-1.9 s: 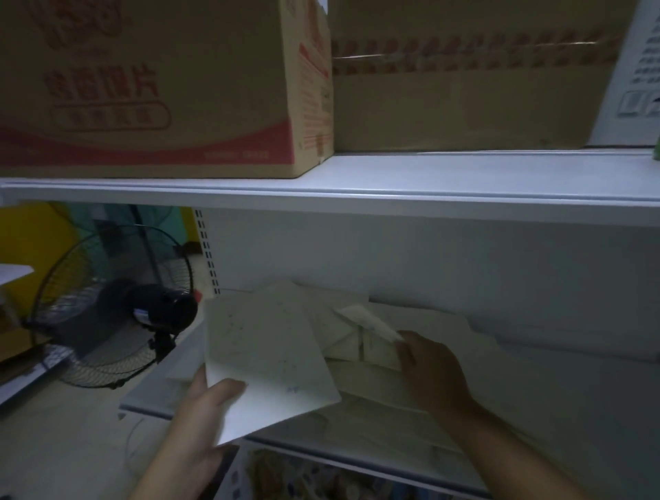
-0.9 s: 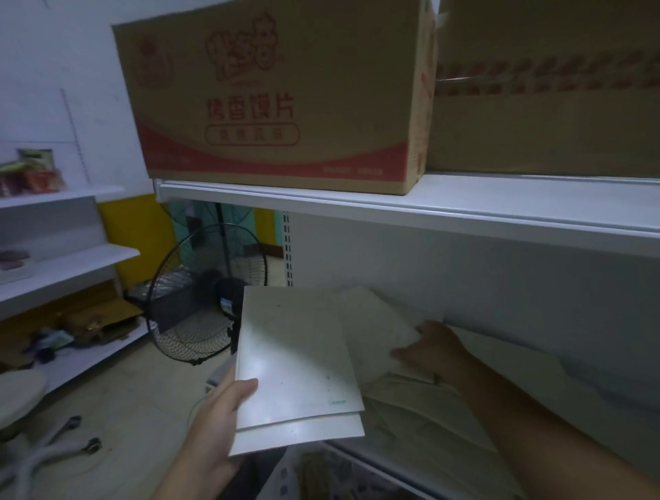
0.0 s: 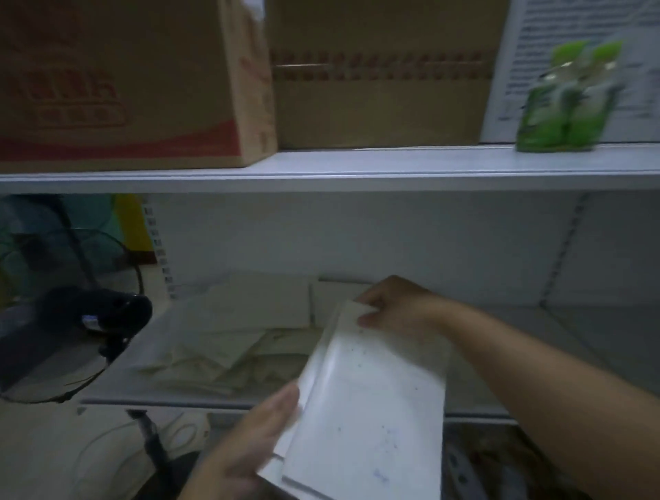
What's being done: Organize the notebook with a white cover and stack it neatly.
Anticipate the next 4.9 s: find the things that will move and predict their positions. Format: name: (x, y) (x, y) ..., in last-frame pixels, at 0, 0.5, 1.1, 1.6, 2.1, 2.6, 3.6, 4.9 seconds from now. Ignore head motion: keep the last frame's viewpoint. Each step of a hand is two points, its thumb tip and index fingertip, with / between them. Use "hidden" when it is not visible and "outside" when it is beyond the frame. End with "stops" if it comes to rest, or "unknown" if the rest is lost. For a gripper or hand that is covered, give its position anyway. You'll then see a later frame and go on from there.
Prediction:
white notebook: (272, 470) outside outside hidden hidden hidden hidden hidden
white notebook with ink specks: (371, 407) (657, 435) outside outside outside outside outside outside
white notebook: hidden hidden hidden hidden hidden hidden (407, 326) (274, 278)
left hand: (315, 389)/(319, 380) (643, 453)/(652, 432) outside outside outside outside (534, 329)/(483, 296) (220, 288)/(221, 282)
right hand: (355, 319)/(348, 314) outside outside outside outside outside (614, 392)/(565, 342) (306, 277)/(303, 289)

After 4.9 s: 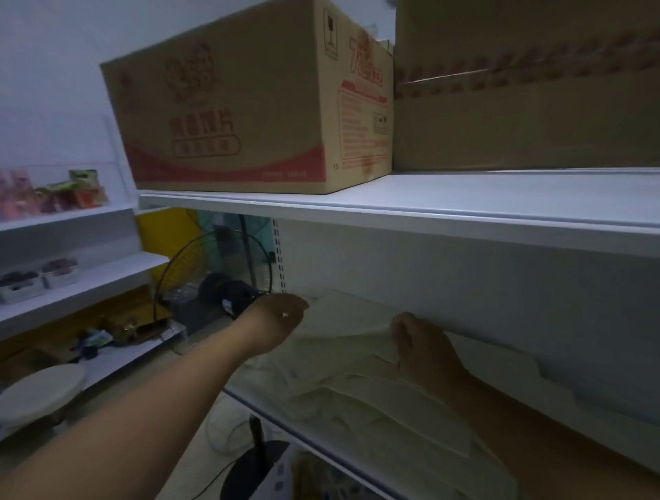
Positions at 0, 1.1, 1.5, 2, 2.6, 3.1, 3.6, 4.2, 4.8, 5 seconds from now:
white notebook: (345, 315) (265, 307) (251, 326) (207, 346) outside hidden hidden hidden hidden hidden
white notebook: hidden hidden (324, 307) (277, 316) (283, 326) hidden hidden hidden hidden hidden
white notebook: hidden hidden hidden (391, 330) (461, 337) outside outside outside outside outside
left hand: (302, 309)/(307, 302) (294, 326)/(309, 300) (290, 295)/(301, 308) (258, 309)/(268, 296) (263, 315)/(271, 299) outside outside outside outside unknown
right hand: (394, 318)/(391, 330) (409, 364)/(427, 369) (356, 343)/(343, 319) (370, 341)/(412, 343) (516, 352)/(490, 327) outside unknown

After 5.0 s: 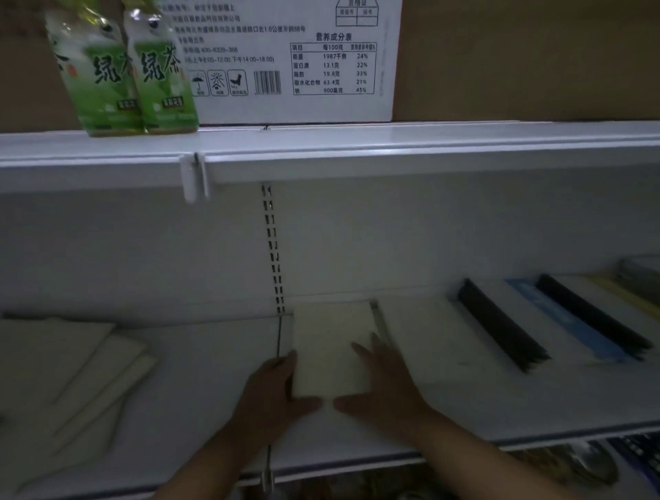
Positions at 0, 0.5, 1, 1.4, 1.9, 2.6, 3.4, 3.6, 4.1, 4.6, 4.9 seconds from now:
white notebook: (333, 348) (336, 346) (343, 339) stops
left hand: (330, 405)/(293, 341) (341, 404)/(298, 349) (156, 387)/(160, 339) outside outside outside outside outside outside outside outside
right hand: (328, 411)/(352, 337) (342, 400)/(347, 396) (257, 368)/(306, 391) outside outside outside outside outside outside outside outside

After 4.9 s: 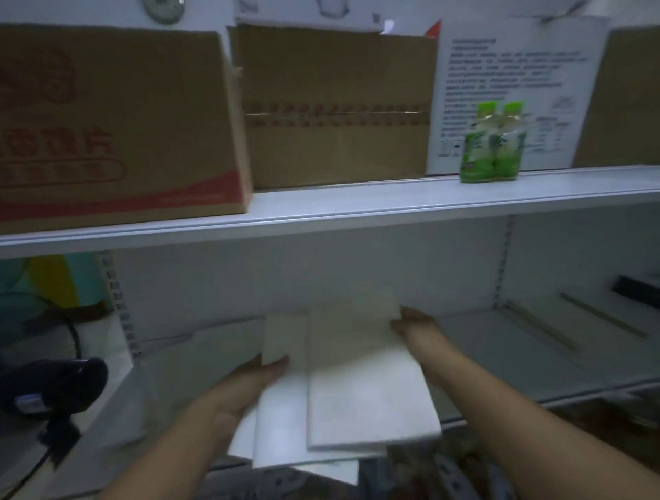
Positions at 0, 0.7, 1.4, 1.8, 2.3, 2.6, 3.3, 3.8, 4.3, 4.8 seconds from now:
white notebook: (243, 438) (583, 493) hidden hidden hidden hidden hidden hidden hidden hidden
white notebook: (366, 371) (571, 412) (512, 345) (500, 336) (500, 336) (501, 336) (498, 330) stops
white notebook: hidden hidden hidden hidden hidden hidden (242, 357) (242, 357) (217, 361) (169, 339)
left hand: (297, 352)/(290, 350) (549, 384)/(543, 392) (530, 337)/(475, 317) (526, 362)/(475, 318) (526, 361)/(487, 321) (549, 348)/(494, 336) (414, 364)/(389, 333) (237, 418)/(222, 386) (158, 399)/(165, 389) (152, 352)/(157, 344)
right hand: (393, 330)/(378, 319) (625, 422)/(609, 411) (547, 338)/(531, 336) (524, 333)/(525, 303) (536, 356)/(526, 330) (536, 353)/(523, 333) (489, 343)/(481, 329) (289, 387)/(287, 367) (251, 366)/(264, 355) (210, 331)/(209, 334)

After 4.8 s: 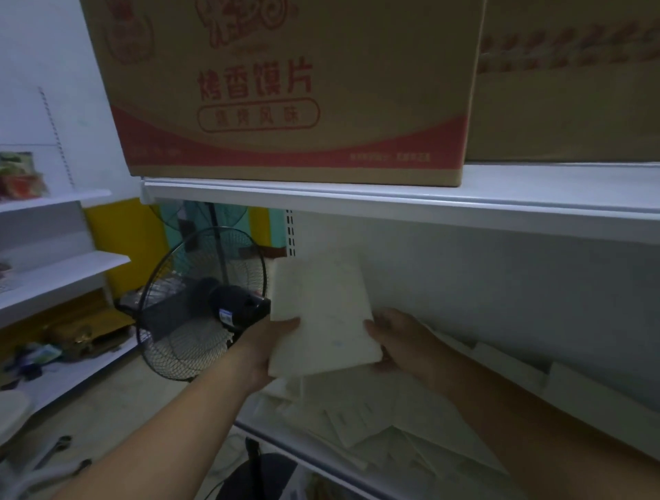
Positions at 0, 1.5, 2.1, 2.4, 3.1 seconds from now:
white notebook: (322, 314) (255, 337) hidden hidden hidden
white notebook: hidden (308, 341) (300, 393) (343, 451) hidden
white notebook: hidden (375, 378) (322, 345) (379, 391) outside
left hand: (305, 321)/(311, 315) (277, 328)/(288, 325) (303, 330)/(311, 335) (354, 346)/(377, 373) outside
right hand: (362, 320)/(360, 323) (372, 372)/(420, 359) (331, 392)/(321, 367) (413, 495)/(379, 448) unknown

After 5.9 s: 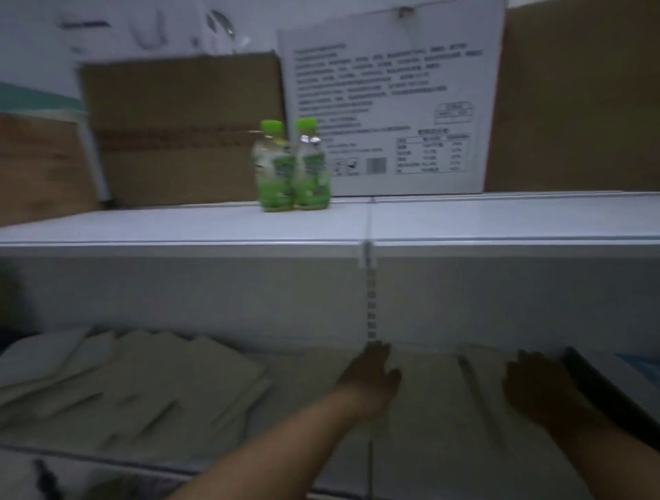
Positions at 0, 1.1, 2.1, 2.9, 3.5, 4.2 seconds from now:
white notebook: (41, 354) (41, 354) (37, 339) outside hidden hidden
white notebook: hidden hidden hidden (28, 364) (15, 355) (28, 371)
white notebook: hidden hidden hidden hidden (81, 350) (122, 327)
left hand: (396, 363)/(387, 333) outside outside outside outside/(19, 338) (11, 356)/(44, 354)
right hand: (505, 386)/(518, 399) (30, 381)/(42, 368) (29, 374)/(63, 368) (34, 366)/(47, 358) (69, 355)/(85, 355) (116, 345)/(138, 330)

